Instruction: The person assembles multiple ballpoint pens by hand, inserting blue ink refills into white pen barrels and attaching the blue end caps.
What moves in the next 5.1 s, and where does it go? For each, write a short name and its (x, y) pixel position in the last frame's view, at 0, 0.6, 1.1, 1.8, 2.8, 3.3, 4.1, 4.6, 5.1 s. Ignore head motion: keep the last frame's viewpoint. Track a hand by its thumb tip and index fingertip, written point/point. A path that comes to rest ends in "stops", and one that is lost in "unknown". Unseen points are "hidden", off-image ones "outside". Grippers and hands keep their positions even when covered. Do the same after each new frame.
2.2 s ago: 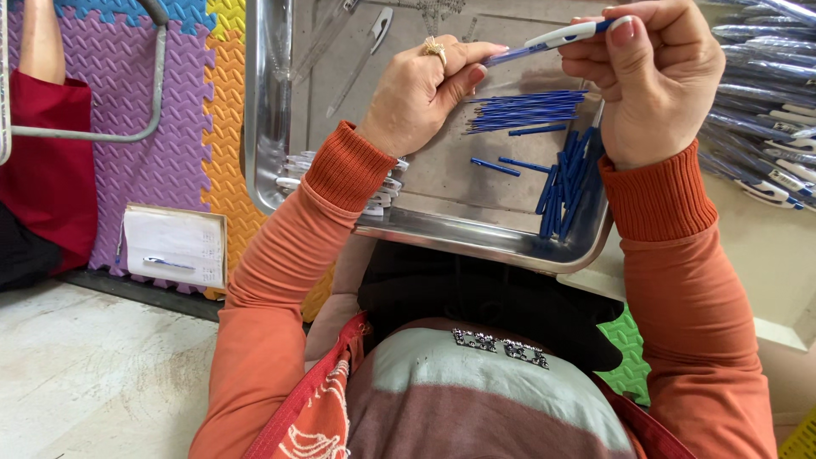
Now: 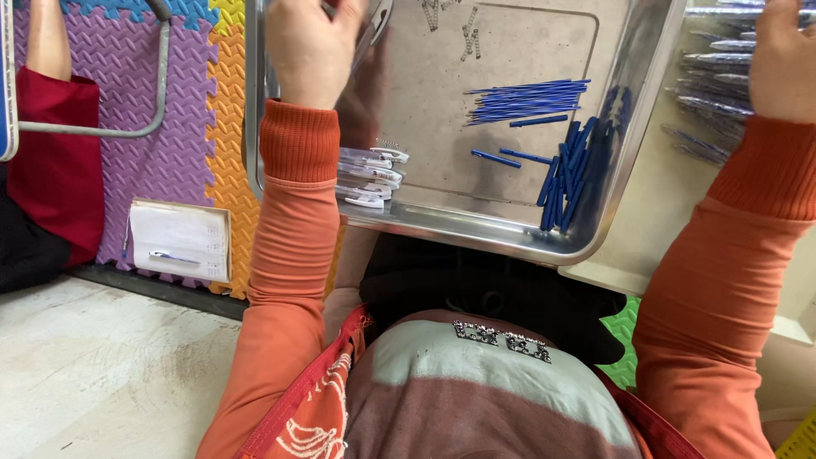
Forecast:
white and clear pen barrel: (371, 34) (408, 31) (442, 27) (471, 58) (461, 43) (451, 36) (457, 46) (466, 31) (463, 42)
thin blue ink refill: hidden hidden hidden hidden (520, 98) (514, 39) (507, 45) (506, 22) (504, 37)
left hand: outside/(342, 14) (414, 16)/(414, 22) (440, 30)/(439, 28) (467, 55)/(471, 58) (455, 45)/(466, 38) (443, 33)/(450, 33) (450, 45)/(456, 45) (450, 38)/(463, 33) (457, 42)/(465, 39)
right hand: outside/(797, 60) (518, 49)/(520, 58) (522, 44)/(526, 48) (528, 55)/(520, 56) (518, 97)/(523, 88) (553, 40)/(534, 39) (552, 37)/(536, 39) (575, 21)/(570, 38) (496, 148)/(500, 148)

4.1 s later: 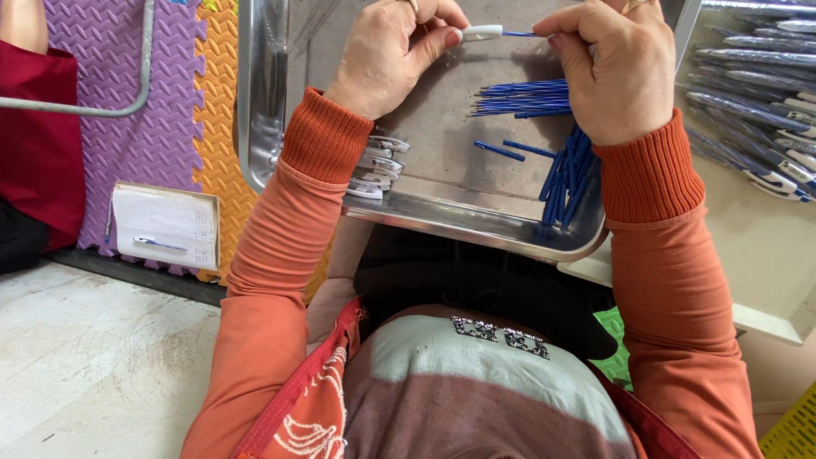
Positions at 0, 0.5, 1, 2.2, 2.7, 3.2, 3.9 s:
white and clear pen barrel: (467, 34) (480, 18) (476, 30) (488, 46) (499, 38) (496, 43) (506, 52)
blue pen end cap: (498, 150) (498, 150) (491, 146) (561, 37) (574, 10) (565, 20) (566, 19)
thin blue ink refill: (516, 34) (519, 11) (516, 26) hidden hidden hidden hidden
left hand: (458, 33)/(464, 33) (460, 25)/(474, 20) (467, 29)/(475, 27) (483, 43)/(486, 41) (481, 50)/(503, 29) (477, 55)/(501, 34) (490, 69)/(510, 48)
right hand: (563, 28)/(547, 30) (590, 12)/(584, 30) (500, 142)/(503, 142) (541, 41)/(553, 27) outside (578, 2)/(571, 20) (570, 1)/(567, 16)

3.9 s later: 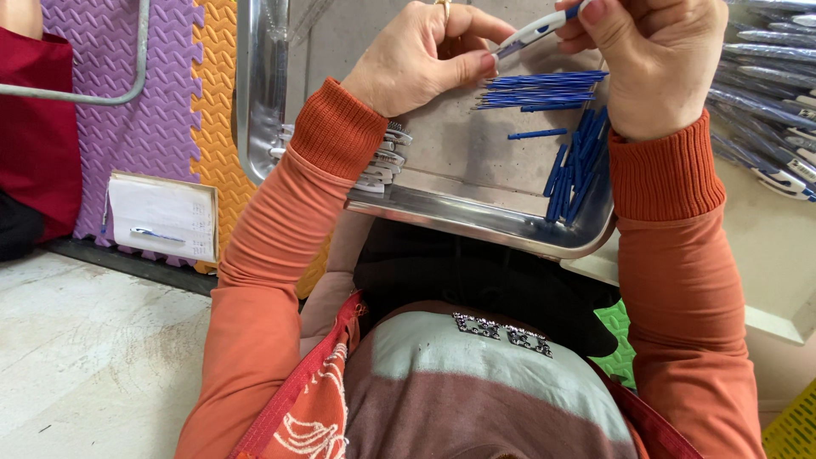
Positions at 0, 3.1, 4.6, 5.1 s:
white and clear pen barrel: hidden hidden (491, 25) (448, 7)
left hand: (497, 61)/(518, 40) outside (475, 30)/(494, 21) outside/(465, 8)
right hand: outside/(578, 6) (474, 25)/(463, 33) outside (537, 97)/(544, 74)

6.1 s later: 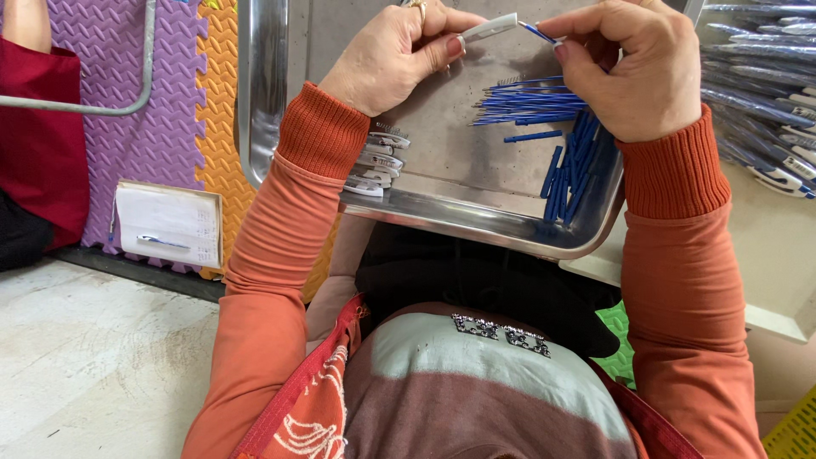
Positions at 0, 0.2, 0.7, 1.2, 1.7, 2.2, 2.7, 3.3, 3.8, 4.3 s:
white and clear pen barrel: (471, 34) (474, 44) (482, 43) (479, 39) (476, 35) (485, 47) (492, 42) (501, 53) (501, 55) (508, 55)
blue pen end cap: (533, 135) (533, 135) (533, 135) (526, 135) (544, 68) (556, 47) (571, 20) (565, 29) stops
thin blue ink refill: (552, 41) (534, 42) (530, 39) hidden hidden hidden hidden hidden hidden hidden
left hand: (464, 42)/(488, 27) (464, 50)/(492, 32) (470, 51)/(496, 30) (436, 19)/(450, 31) (468, 48)/(492, 23) (475, 53)/(501, 40) (482, 50)/(504, 44) (488, 60)/(508, 58) (492, 64)/(509, 59) (497, 65)/(523, 56)
right hand: (566, 43)/(547, 34) (561, 43)/(541, 37) (610, 12)/(614, 9) (521, 139)/(529, 135) (554, 72)/(552, 65) (572, 36)/(552, 37) (591, 11)/(585, 1) (578, 8)/(577, 24) (575, 8)/(574, 30) (565, 14)/(569, 25)

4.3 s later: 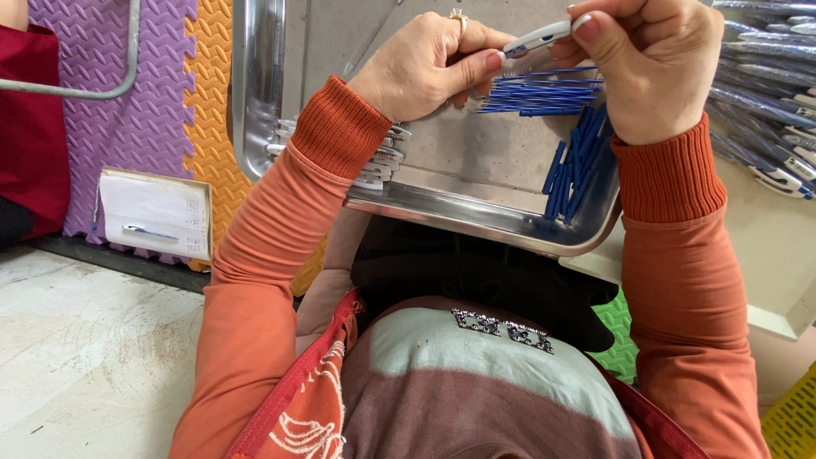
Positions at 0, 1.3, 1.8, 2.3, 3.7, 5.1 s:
white and clear pen barrel: (370, 38) outside (386, 27) outside (510, 54) (486, 13)
left hand: (506, 58)/(531, 49) outside outside outside (500, 54)/(499, 58) (476, 16)/(488, 17)

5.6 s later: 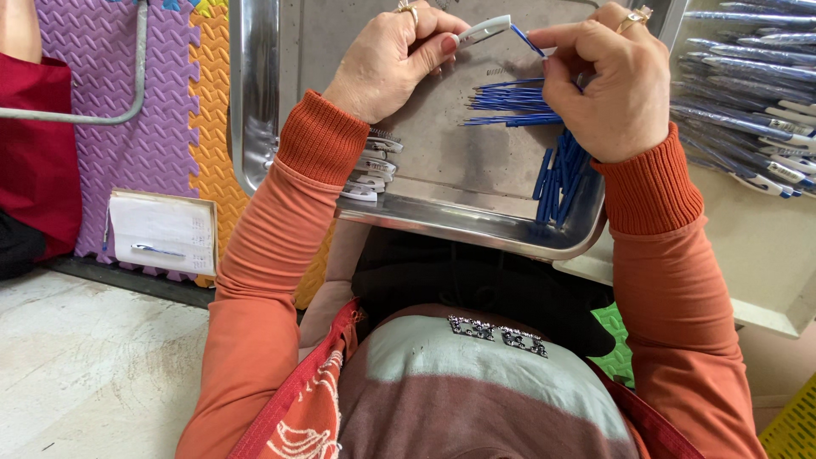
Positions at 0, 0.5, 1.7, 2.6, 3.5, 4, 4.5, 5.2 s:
white and clear pen barrel: (468, 37) (481, 75) (477, 51) (490, 58) (507, 61) hidden hidden hidden
blue pen end cap: (534, 121) (534, 121) (569, 45) (560, 39) (568, 39) hidden hidden hidden
thin blue ink refill: (538, 50) (526, 77) hidden hidden hidden hidden hidden hidden
left hand: (456, 38)/(471, 37) (474, 68)/(490, 70) (469, 53)/(484, 49) (478, 60)/(492, 60) (490, 73)/(508, 63) (475, 48)/(488, 45) (479, 66)/(478, 66) (343, 185)/(363, 136)
right hand: (560, 55)/(537, 41) (548, 74)/(542, 48) (567, 36)/(560, 38) (585, 23)/(584, 29) (570, 28)/(571, 37) unknown

